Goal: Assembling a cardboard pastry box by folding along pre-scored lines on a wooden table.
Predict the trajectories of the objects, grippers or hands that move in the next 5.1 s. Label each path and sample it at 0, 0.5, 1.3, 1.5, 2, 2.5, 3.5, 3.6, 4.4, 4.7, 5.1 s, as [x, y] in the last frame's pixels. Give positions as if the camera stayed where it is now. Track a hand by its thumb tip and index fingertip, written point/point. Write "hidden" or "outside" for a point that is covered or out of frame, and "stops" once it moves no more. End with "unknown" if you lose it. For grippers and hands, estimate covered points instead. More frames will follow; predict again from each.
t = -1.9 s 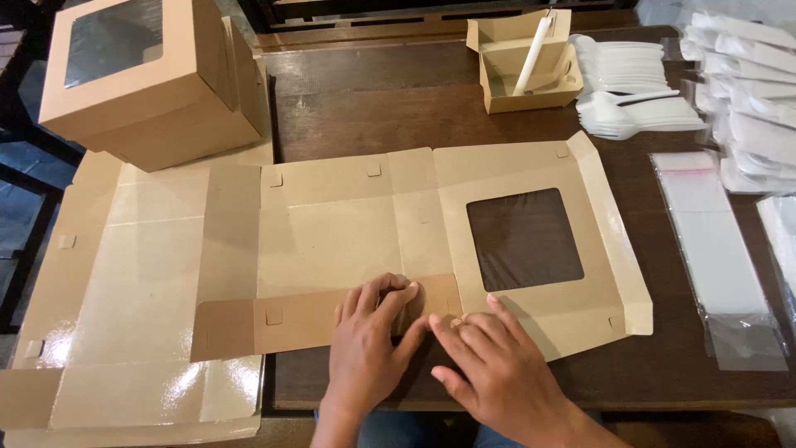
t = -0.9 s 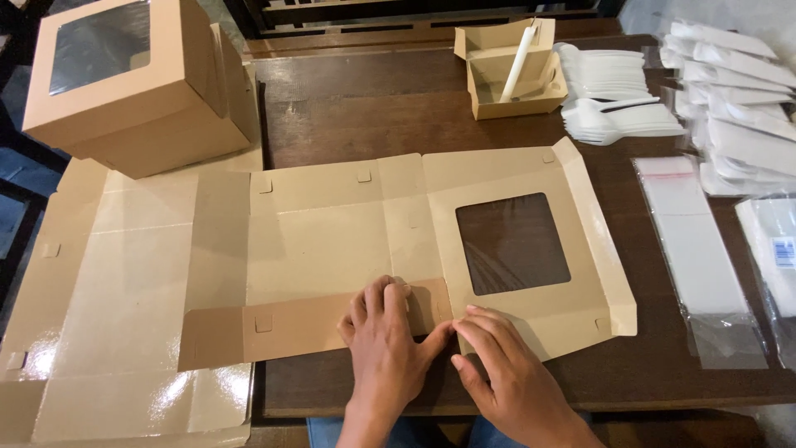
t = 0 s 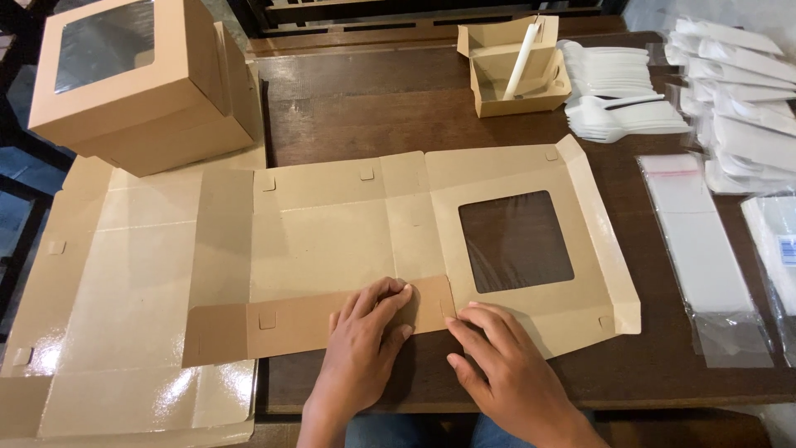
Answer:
flat cardboard box blank with window: [399, 245] [397, 244] [392, 236] [392, 235] [410, 250] [413, 254] [403, 249] stops
left hand: [404, 325]/[412, 296] [403, 318]/[414, 292] [408, 326]/[412, 290] [405, 325]/[410, 290] [411, 327]/[415, 297] [416, 323]/[419, 299] [397, 330]/[414, 307] [395, 328]/[414, 307] [393, 325]/[411, 308] [397, 334]/[411, 306] [387, 332]/[410, 306]
right hand: [452, 355]/[447, 322] [427, 358]/[424, 326] [424, 345]/[421, 316] [425, 346]/[422, 315] [437, 364]/[430, 333] [443, 367]/[436, 337] [422, 363]/[417, 334] [411, 359]/[407, 338] [423, 376]/[436, 333] [393, 378]/[400, 342] [420, 366]/[407, 332]

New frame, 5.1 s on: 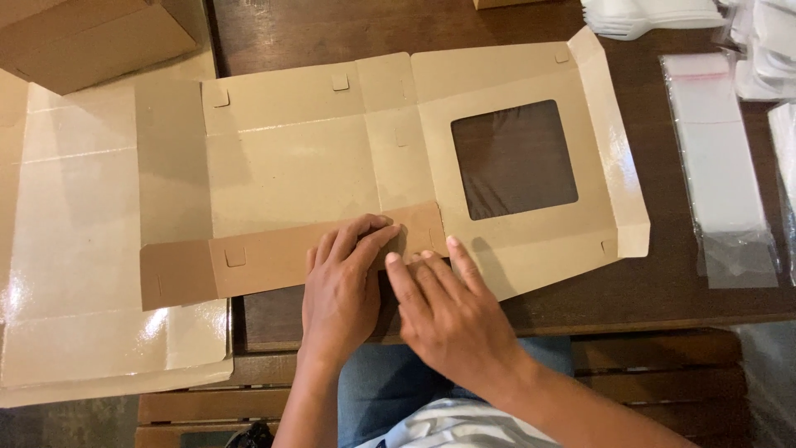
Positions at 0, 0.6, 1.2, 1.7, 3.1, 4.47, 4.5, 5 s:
flat cardboard box blank with window: [382, 168] [413, 164] [418, 163] [408, 158] [378, 174] [324, 177] stops
left hand: [370, 260]/[396, 232] [481, 310]/[455, 244] [522, 323]/[488, 239] [509, 291]/[495, 265] [346, 301]/[330, 270] [391, 297]/[398, 263] [389, 288]/[398, 261] [397, 257]/[388, 260]
right hand: [408, 294]/[392, 258] [493, 303]/[483, 247] [585, 252]/[588, 217] [608, 247]/[604, 219] [590, 269]/[581, 237] [528, 275]/[521, 242] [528, 274]/[520, 243] [520, 240]/[528, 231]

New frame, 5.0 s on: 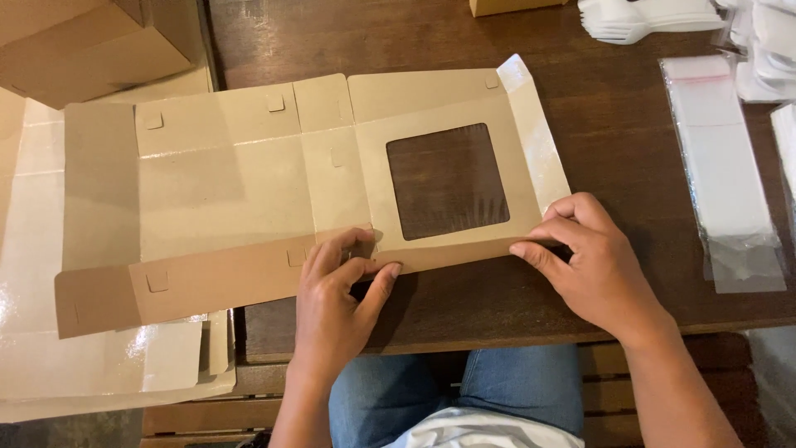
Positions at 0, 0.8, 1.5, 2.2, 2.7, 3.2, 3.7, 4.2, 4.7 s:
left hand: [395, 268]/[386, 271] [385, 260]/[399, 235] [379, 272]/[408, 253] [380, 273]/[406, 253] [379, 274]/[405, 253] [381, 271]/[406, 253] [382, 268]/[405, 252] [379, 269]/[402, 247] [373, 266]/[399, 249]
right hand: [519, 249]/[528, 240] [508, 239]/[529, 227] [542, 245]/[545, 210] [568, 234]/[566, 233] [555, 246]/[556, 235] [532, 264]/[522, 252] [476, 280]/[463, 265] [405, 300]/[398, 290] [420, 298]/[402, 278]

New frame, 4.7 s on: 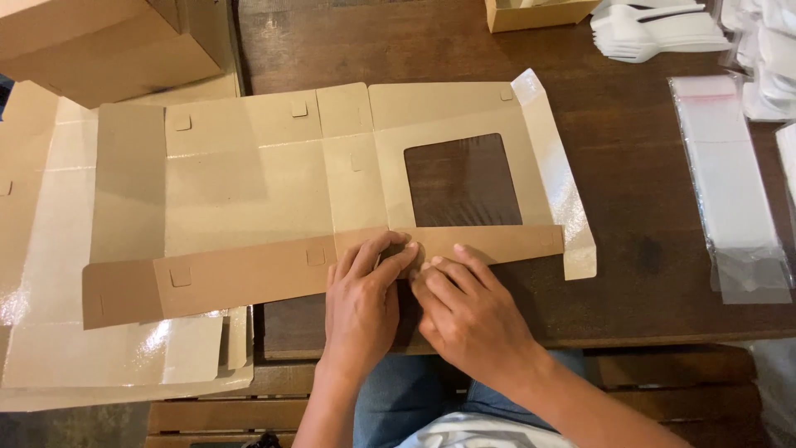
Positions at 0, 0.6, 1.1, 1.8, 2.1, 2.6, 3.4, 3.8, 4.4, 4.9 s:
left hand: [390, 267]/[416, 251] [414, 270]/[416, 254] [413, 270]/[417, 254] [386, 270]/[414, 253] [376, 278]/[414, 250] [395, 269]/[413, 245] [403, 271]/[415, 250] [396, 273]/[414, 249] [372, 277]/[412, 247] [385, 271]/[407, 247]
right hand: [436, 299]/[419, 279] [516, 286]/[491, 267] [558, 277]/[536, 261] [488, 290]/[472, 270] [458, 298]/[436, 274] [408, 303]/[405, 302] [508, 283]/[482, 269] [547, 277]/[525, 262] [486, 293]/[468, 271] [396, 301]/[394, 306]

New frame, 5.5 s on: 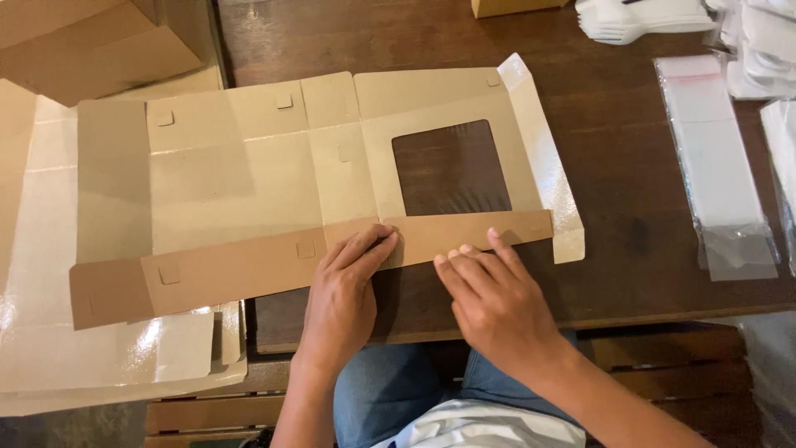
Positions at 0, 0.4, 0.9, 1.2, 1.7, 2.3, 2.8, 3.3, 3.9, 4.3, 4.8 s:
left hand: [350, 275]/[393, 234] [353, 272]/[395, 235] [356, 269]/[396, 236] [362, 270]/[398, 239] [352, 274]/[392, 236] [354, 272]/[391, 235] [361, 270]/[395, 240] [390, 260]/[400, 241] [552, 298]/[525, 236] [542, 294]/[513, 237] [458, 309]/[425, 258]
right hand: [467, 279]/[441, 260] [533, 269]/[507, 245] [567, 264]/[547, 243] [527, 270]/[515, 252] [461, 292]/[435, 268] [410, 301]/[388, 275] [526, 269]/[510, 251] [552, 232]/[556, 242] [541, 231]/[573, 145] [542, 231]/[570, 153] [543, 232]/[570, 153]

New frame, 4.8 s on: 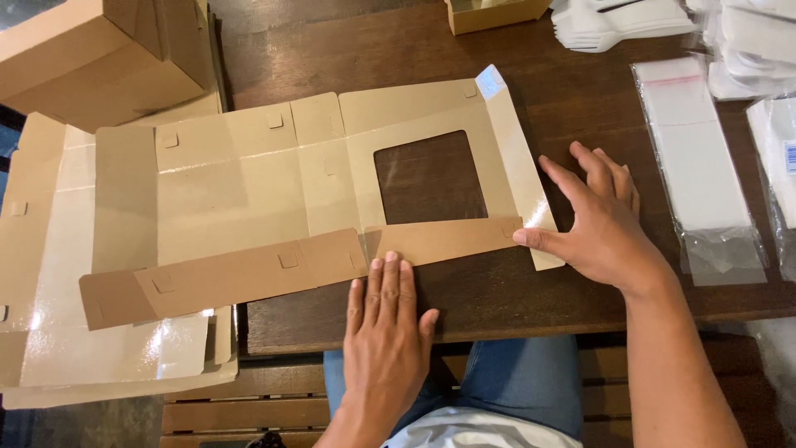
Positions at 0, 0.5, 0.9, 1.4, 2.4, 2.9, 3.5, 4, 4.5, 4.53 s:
left hand: [433, 313]/[401, 264] [519, 296]/[497, 241] [525, 297]/[497, 237] [452, 299]/[407, 246] [483, 304]/[438, 243] [467, 303]/[447, 250] [528, 242]/[513, 237] [528, 238]/[525, 227] [504, 241]/[524, 235] [503, 240]/[524, 235]
right hand: [517, 238]/[545, 161] [515, 236]/[544, 161] [518, 230]/[542, 163] [518, 229]/[541, 162] [519, 230]/[542, 163] [568, 270]/[536, 241] [543, 234]/[546, 232] [543, 233]/[541, 214] [552, 240]/[542, 228] [552, 243]/[542, 230]

